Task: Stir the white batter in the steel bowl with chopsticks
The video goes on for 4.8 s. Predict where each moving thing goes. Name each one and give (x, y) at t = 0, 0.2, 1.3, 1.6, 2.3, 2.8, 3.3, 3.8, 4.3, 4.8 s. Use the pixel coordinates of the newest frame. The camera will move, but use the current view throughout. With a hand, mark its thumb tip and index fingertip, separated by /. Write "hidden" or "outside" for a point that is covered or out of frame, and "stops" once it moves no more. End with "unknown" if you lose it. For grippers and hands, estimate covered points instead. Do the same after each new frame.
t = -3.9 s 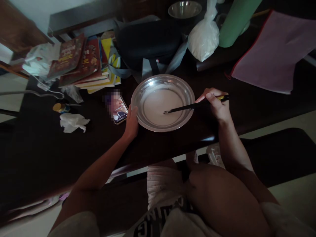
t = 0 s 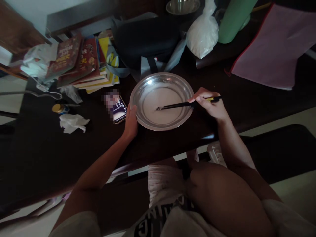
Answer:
right hand: (196, 99)/(191, 104) (202, 93)/(195, 100) (201, 94)/(194, 101) (202, 92)/(195, 99) (201, 94)/(193, 99) (203, 91)/(194, 99) (198, 96)/(192, 102) (199, 94)/(193, 100) (202, 92)/(195, 99) (197, 97)/(191, 102)

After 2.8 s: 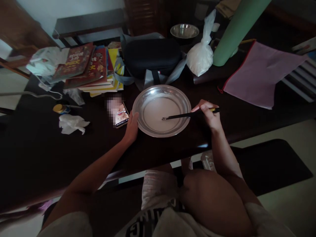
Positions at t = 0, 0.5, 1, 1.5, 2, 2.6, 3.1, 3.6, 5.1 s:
right hand: (198, 106)/(191, 111) (194, 109)/(189, 113) (195, 108)/(189, 112) (198, 107)/(192, 111) (193, 110)/(188, 114) (197, 107)/(191, 112) stops

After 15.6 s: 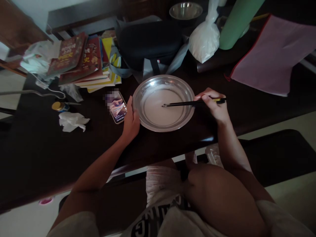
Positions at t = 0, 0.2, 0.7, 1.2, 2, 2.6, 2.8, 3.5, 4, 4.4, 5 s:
pair of black chopsticks: (195, 103) (192, 108) (191, 105) (197, 105) (196, 107) (193, 103) (195, 108) (196, 107) (191, 108) (190, 108) (196, 106)

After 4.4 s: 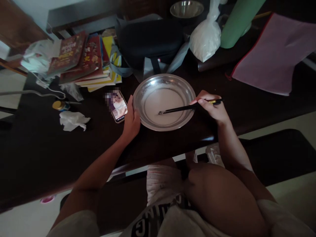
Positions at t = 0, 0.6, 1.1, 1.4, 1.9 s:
right hand: (198, 100)/(192, 104) (204, 96)/(197, 100) (198, 100)/(193, 103) (201, 98)/(195, 103) (198, 99)/(193, 104)

